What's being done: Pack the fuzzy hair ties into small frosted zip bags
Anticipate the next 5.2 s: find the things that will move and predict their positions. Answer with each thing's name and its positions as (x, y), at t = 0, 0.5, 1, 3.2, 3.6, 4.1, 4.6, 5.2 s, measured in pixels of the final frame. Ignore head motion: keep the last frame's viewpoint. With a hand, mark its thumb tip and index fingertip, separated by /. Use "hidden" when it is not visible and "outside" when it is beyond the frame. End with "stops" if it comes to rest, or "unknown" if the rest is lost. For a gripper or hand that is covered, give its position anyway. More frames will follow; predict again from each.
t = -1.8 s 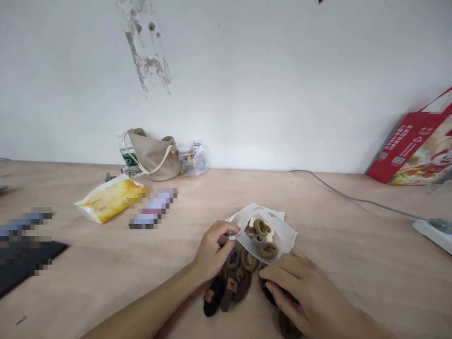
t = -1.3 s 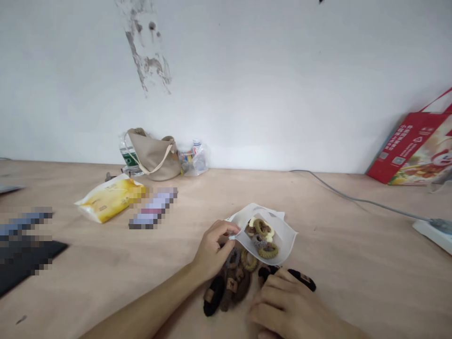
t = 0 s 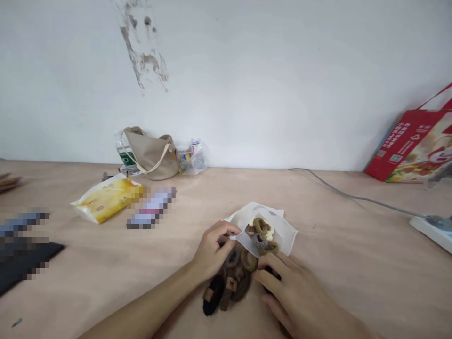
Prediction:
black fuzzy hair tie: (301, 278) (301, 278) (301, 278) (301, 278) (302, 280) (275, 228) stops
black fuzzy hair tie: (271, 272) (267, 228) (276, 239) stops
khaki fuzzy hair tie: (249, 260) (249, 260) (249, 260) (249, 260) (249, 260) (249, 260) (275, 258) (261, 227)
gray fuzzy hair tie: hidden (310, 310) hidden hidden (257, 223) (257, 223) (257, 223) hidden
brown fuzzy hair tie: (227, 293) (227, 293) (227, 293) (227, 293) (227, 293) (227, 293) (227, 293) (245, 295)
brown fuzzy hair tie: (292, 322) (292, 322) hidden (258, 229) hidden hidden hidden hidden
right hand: (269, 292)/(258, 289) (283, 254)/(271, 243) unknown

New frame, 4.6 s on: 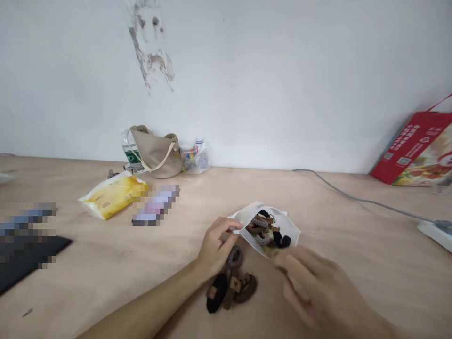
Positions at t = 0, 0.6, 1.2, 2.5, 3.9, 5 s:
frosted zip bag: (266, 229) (265, 230) (266, 231) (264, 224) (261, 223) (249, 209)
black fuzzy hair tie: (216, 293) (216, 293) (216, 293) (257, 244) hidden hidden
khaki fuzzy hair tie: (278, 258) (264, 227) (264, 227) hidden hidden hidden
brown fuzzy hair tie: (232, 292) (248, 294) (258, 279) (265, 224) hidden hidden
left hand: (235, 233)/(243, 232) (236, 233)/(243, 232) (235, 233)/(243, 232) (236, 234)/(244, 233) (231, 214)/(235, 214) (225, 192)/(223, 194)
right hand: (291, 277)/(275, 275) (264, 307)/(263, 316) (267, 297)/(261, 305) (266, 257)/(260, 265) (219, 281)/(216, 278) (206, 259)/(201, 248)

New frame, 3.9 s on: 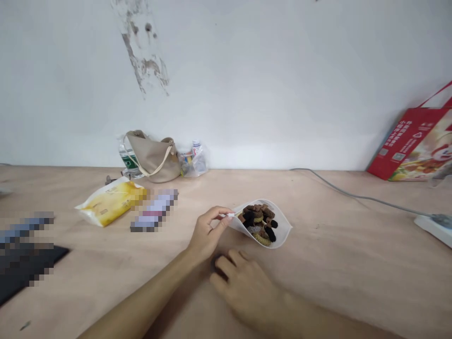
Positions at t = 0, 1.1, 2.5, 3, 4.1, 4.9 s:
frosted zip bag: (260, 224) (248, 210) (276, 241) (280, 253) (279, 257) (275, 267)
left hand: (230, 216)/(234, 216) (224, 194)/(222, 197) (230, 218)/(229, 228) (245, 240)/(252, 249) (272, 276)/(276, 236) (277, 290)/(268, 241)
right hand: (221, 284)/(217, 281) (206, 263)/(201, 251) (326, 229)/(307, 220) (257, 237)/(253, 246) (285, 277)/(277, 240) (273, 291)/(266, 240)

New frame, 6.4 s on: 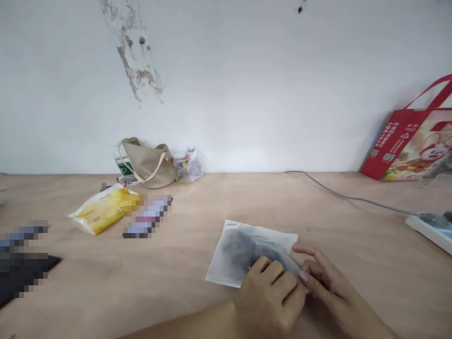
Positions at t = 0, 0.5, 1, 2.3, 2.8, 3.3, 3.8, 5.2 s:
frosted zip bag: (254, 256) (272, 246) (271, 252) (271, 254) (265, 265) (265, 263) (272, 271) (261, 215)
left hand: (302, 290)/(300, 291) (242, 263)/(247, 267) (254, 252)/(261, 234) (275, 225)/(284, 230) (223, 238)/(219, 253) (246, 251)/(242, 268) (232, 257)/(243, 264) (245, 219)/(246, 221)
right hand: (300, 271)/(292, 255) (317, 250)/(318, 246) (305, 261)/(297, 256) (257, 303)/(251, 296) (310, 250)/(313, 261) (287, 250)/(292, 265) (304, 277)/(288, 255) (270, 244)/(260, 242)

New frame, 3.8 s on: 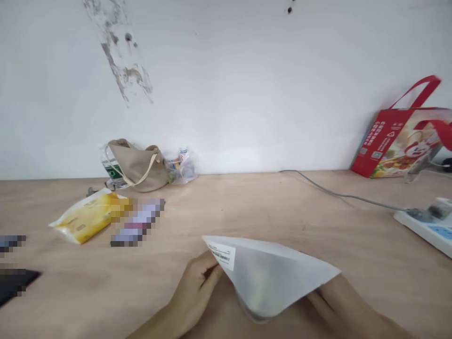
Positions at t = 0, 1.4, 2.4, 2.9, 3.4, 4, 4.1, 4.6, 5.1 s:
frosted zip bag: (268, 275) (256, 217) (249, 230) (252, 237) (257, 240) stops
cream fuzzy hair tie: hidden (303, 334) (303, 334) (303, 334) (321, 317) (256, 244) stops
cream fuzzy hair tie: hidden (255, 289) (255, 289) (255, 289) (255, 289) (250, 289) (254, 288) (264, 252) (245, 234)
left hand: (226, 263)/(238, 270) (239, 222)/(241, 224) (218, 226)/(213, 223) (228, 240)/(229, 246) (231, 246)/(244, 241) (230, 245)/(245, 234) stops
right hand: (300, 280)/(283, 258) (265, 247)/(256, 246) (281, 241)/(270, 227) (298, 302)/(285, 293) (311, 301)/(325, 325) (276, 299)/(252, 307) (276, 294)/(254, 300) (285, 271)/(272, 271) (258, 318)/(251, 327)

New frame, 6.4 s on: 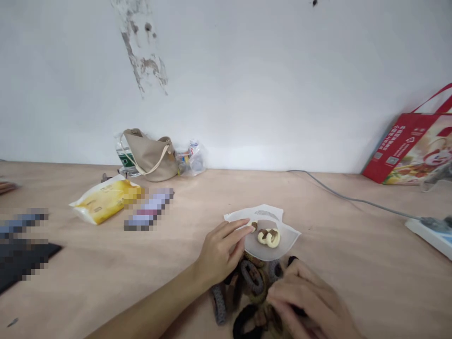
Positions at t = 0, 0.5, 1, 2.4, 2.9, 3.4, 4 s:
cream fuzzy hair tie: (253, 297) (260, 285) (266, 274) hidden hidden hidden hidden
left hand: (243, 238)/(256, 231) (243, 238)/(256, 231) (242, 239)/(255, 229) (241, 237)/(254, 227) (241, 237)/(255, 227) (238, 233)/(251, 221) (233, 228)/(249, 218)

